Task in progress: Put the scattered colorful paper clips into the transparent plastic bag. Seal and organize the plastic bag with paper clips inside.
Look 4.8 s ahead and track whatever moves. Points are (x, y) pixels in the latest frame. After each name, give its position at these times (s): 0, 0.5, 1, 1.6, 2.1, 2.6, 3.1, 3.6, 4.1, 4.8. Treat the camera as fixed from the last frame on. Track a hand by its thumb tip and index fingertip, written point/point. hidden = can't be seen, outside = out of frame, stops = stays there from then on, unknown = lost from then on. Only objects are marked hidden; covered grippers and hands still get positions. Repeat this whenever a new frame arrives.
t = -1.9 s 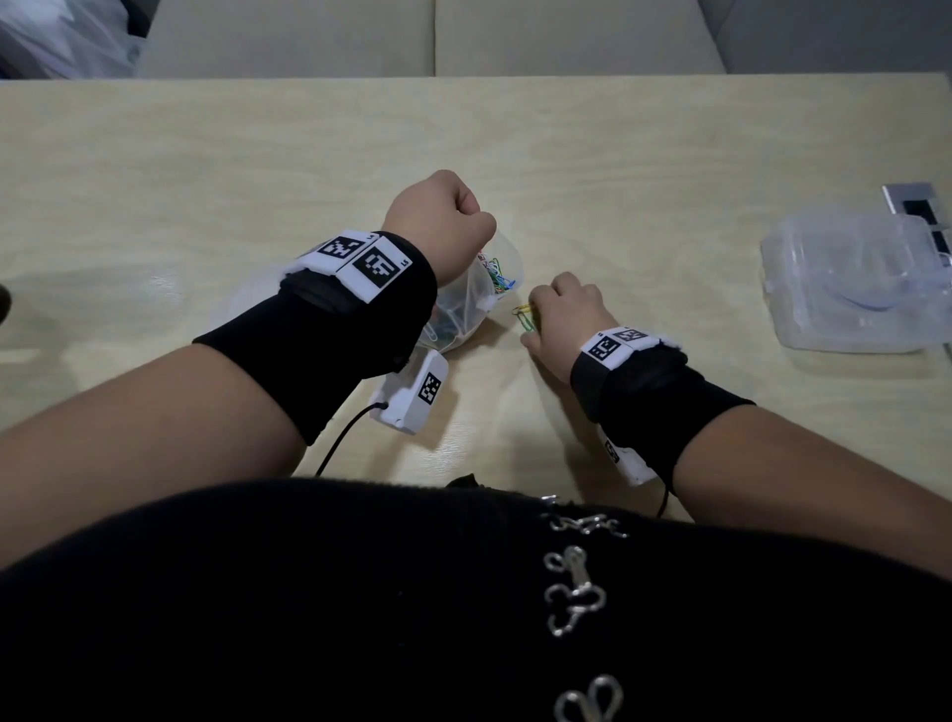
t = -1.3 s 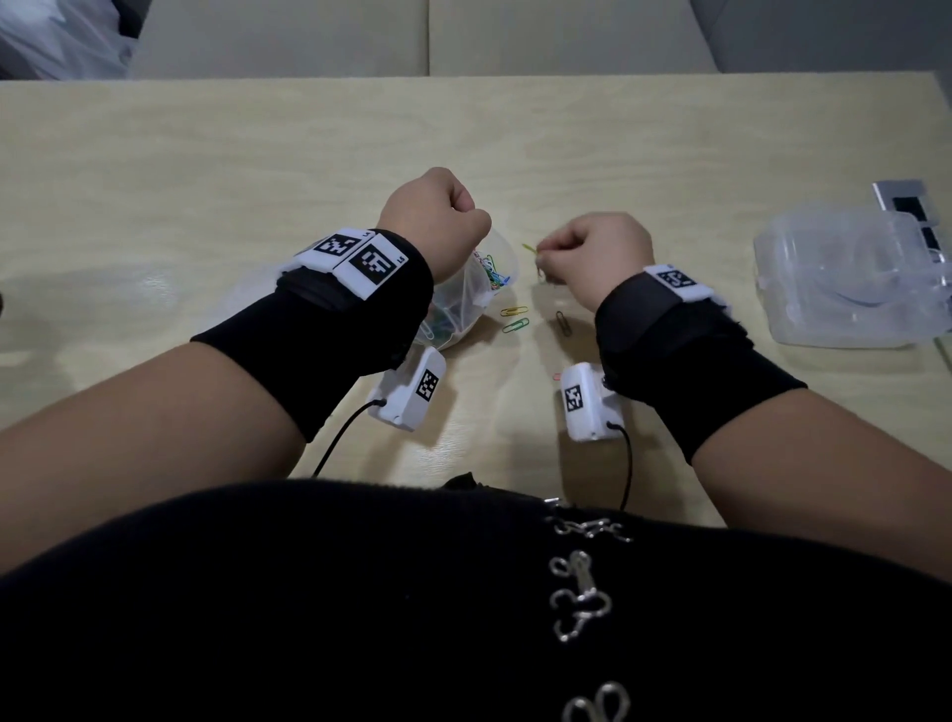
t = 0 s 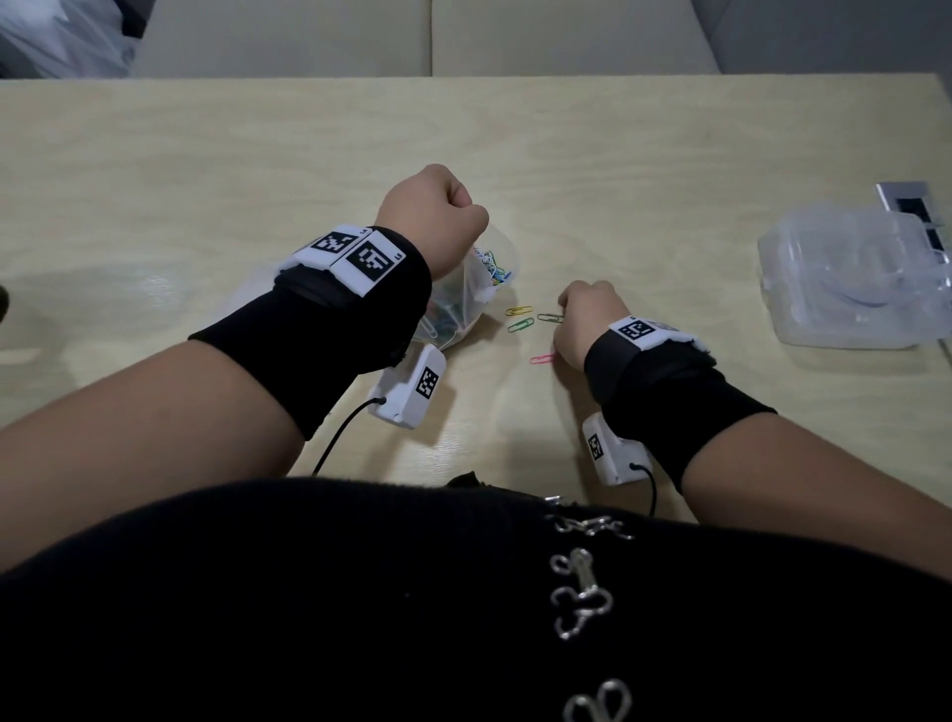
zip bag of colorful paper clips: (466, 289) (454, 282) (458, 290) (464, 300) (467, 254) (475, 269) (560, 333) (735, 299) (789, 265) (773, 282)
left hand: (469, 216)/(470, 214) (462, 213)/(461, 209) (466, 218)/(465, 215) (460, 214)/(460, 212) (430, 153)/(441, 145) (431, 176)/(442, 161) (531, 220)/(541, 202) (641, 238)/(613, 220) (622, 231)/(611, 231) (635, 235)/(624, 191)
right hand: (570, 326)/(566, 309) (538, 317)/(530, 314) (541, 288)/(542, 281) (561, 285)/(552, 273) (545, 344)/(549, 343) (563, 356)/(556, 352) (536, 263)/(542, 256) (686, 232)/(683, 235) (723, 219)/(719, 225) (636, 213)/(630, 207)

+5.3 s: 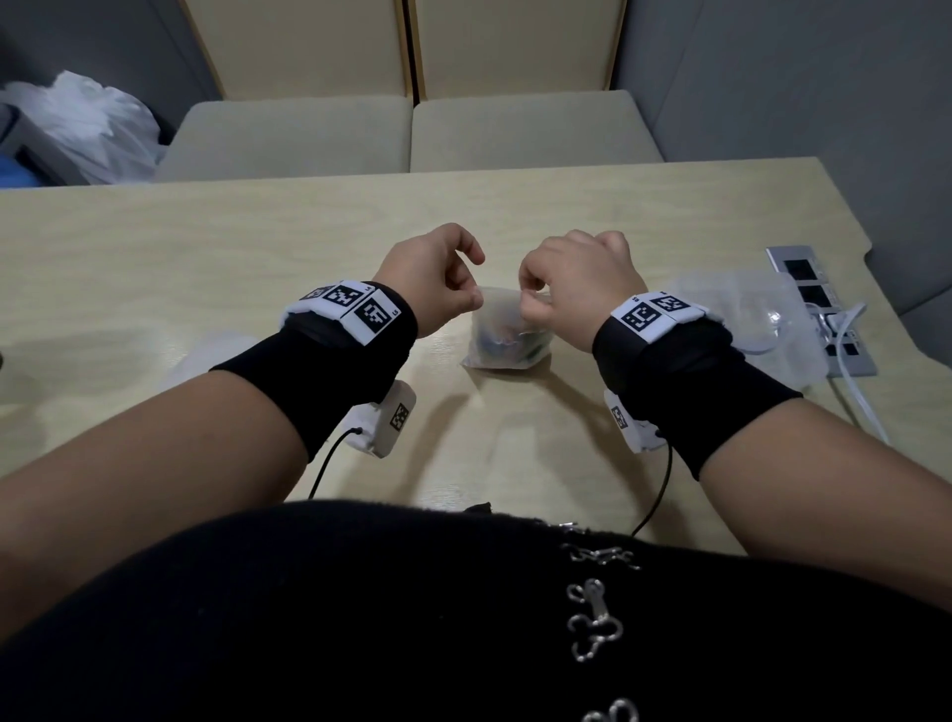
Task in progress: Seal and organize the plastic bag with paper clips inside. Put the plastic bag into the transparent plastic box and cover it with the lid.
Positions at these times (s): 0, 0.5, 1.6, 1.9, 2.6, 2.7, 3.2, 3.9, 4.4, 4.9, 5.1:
zip bag of colorful paper clips: (507, 329) (501, 327) (481, 341) (479, 341) (502, 355) stops
empty frosted plastic bag: (205, 359) (205, 359) (205, 359) (211, 365) (394, 295) (417, 304) (549, 300) (654, 258) (635, 220) (672, 312) (656, 317)
clear box lid with handle: (744, 317) (744, 317) (744, 317) (744, 317) (744, 317) (744, 317) (744, 317) (720, 318) (685, 286) (728, 289) (732, 295)
clear plastic box: (751, 345) (751, 345) (751, 345) (751, 345) (751, 345) (751, 345) (751, 345) (724, 338) (753, 322) stops
left hand: (478, 297)/(478, 264) (459, 288)/(470, 284) (451, 343)/(425, 311) (340, 379)/(297, 358) (412, 280)/(420, 251) (412, 275)/(435, 242) (498, 294)/(489, 264) (562, 265)/(573, 246) (546, 243)/(549, 220) (583, 298)/(579, 253) (586, 292)/(566, 248)
right hand: (528, 286)/(527, 291) (536, 313)/(542, 297) (506, 353)/(524, 351) (488, 345)/(529, 340) (499, 284)/(537, 274) (509, 259)/(550, 257) (612, 267)/(614, 288) (680, 376)/(707, 345) (655, 334)/(674, 295) (716, 304)/(730, 294) (719, 315)/(743, 307)

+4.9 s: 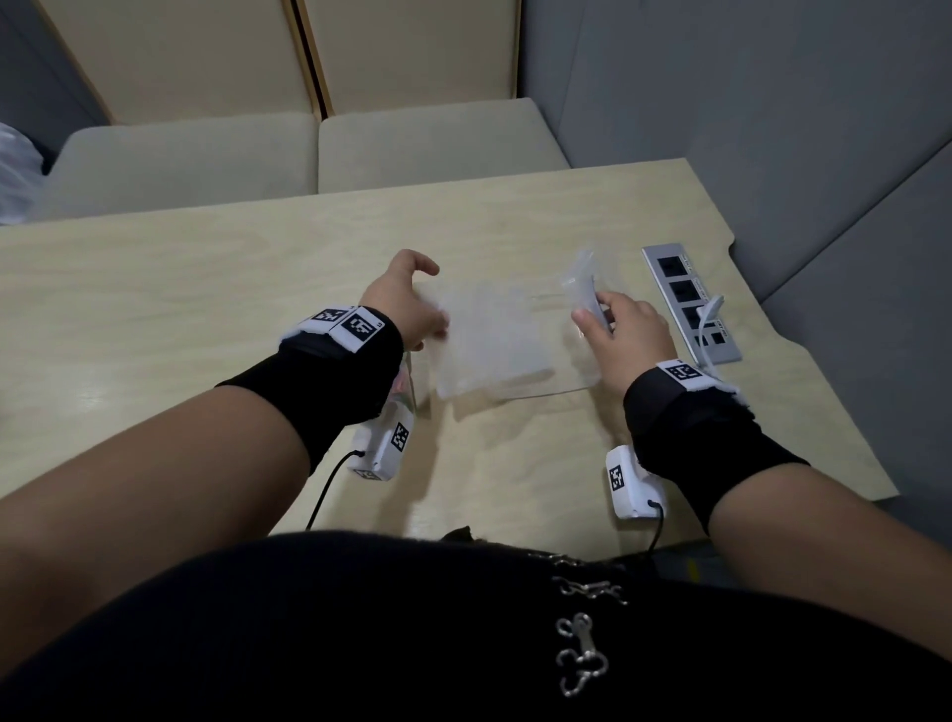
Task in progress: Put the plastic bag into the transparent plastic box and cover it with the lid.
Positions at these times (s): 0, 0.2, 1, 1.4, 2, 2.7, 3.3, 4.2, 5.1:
empty frosted plastic bag: (485, 336) (475, 341) (496, 314) (512, 295) (506, 308) (524, 351) (519, 322) (517, 337) (499, 344)
clear box lid with handle: (592, 295) (597, 300) (649, 339) (649, 339) (649, 339) (649, 339) (649, 339) (649, 339) (635, 337)
left hand: (448, 317)/(439, 274) (450, 311)/(428, 269) (493, 264)/(473, 273) (489, 279)/(485, 256) (491, 271)/(488, 281) (521, 395)/(523, 365) (523, 391)/(523, 351) (516, 405)/(491, 397) (482, 379)/(488, 358)
right hand: (577, 311)/(595, 299) (583, 322)/(610, 310) (508, 326)/(512, 326) (564, 281)/(546, 279) (542, 334)/(549, 336) (591, 330)/(585, 326) (561, 338)/(560, 324) (552, 383)/(551, 396) (602, 376)/(621, 336)

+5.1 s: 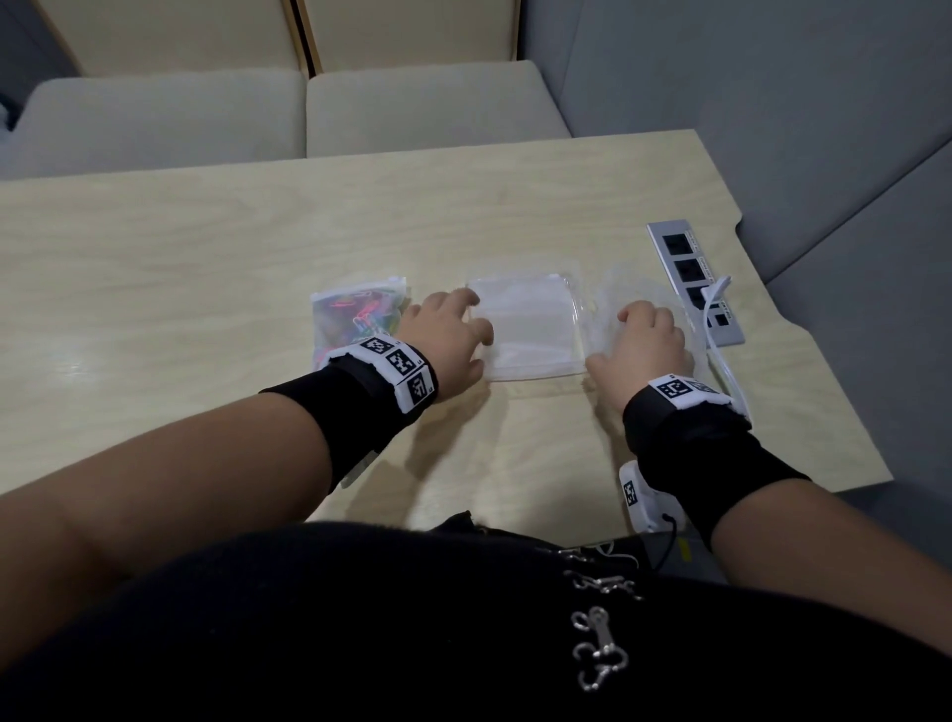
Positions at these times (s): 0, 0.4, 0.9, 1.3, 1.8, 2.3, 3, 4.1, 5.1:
empty frosted plastic bag: (525, 326) (525, 326) (525, 326) (525, 326) (525, 326) (525, 326) (507, 324) (512, 323) (535, 272)
clear box lid with handle: (643, 319) (545, 298) (522, 300) (523, 301) (526, 300) (525, 301) (515, 309) (515, 313) (549, 277)
clear plastic box: (527, 327) (527, 327) (527, 327) (527, 327) (527, 327) (527, 327) (512, 330) (516, 332) (543, 290)
left hand: (481, 359)/(487, 337) (458, 300)/(449, 287) (465, 323)/(450, 325) (453, 316)/(451, 327) (455, 330)/(452, 316) (435, 323)/(451, 313) (445, 306)/(448, 311) (461, 316)/(439, 300) (471, 309)/(459, 296)
right hand: (605, 358)/(625, 317) (512, 339)/(530, 292) (508, 329)/(528, 289) (592, 305)/(598, 278) (607, 294)/(605, 272) (609, 294)/(595, 280) (599, 310)/(581, 290) (594, 306)/(599, 293) (535, 321)/(552, 307)

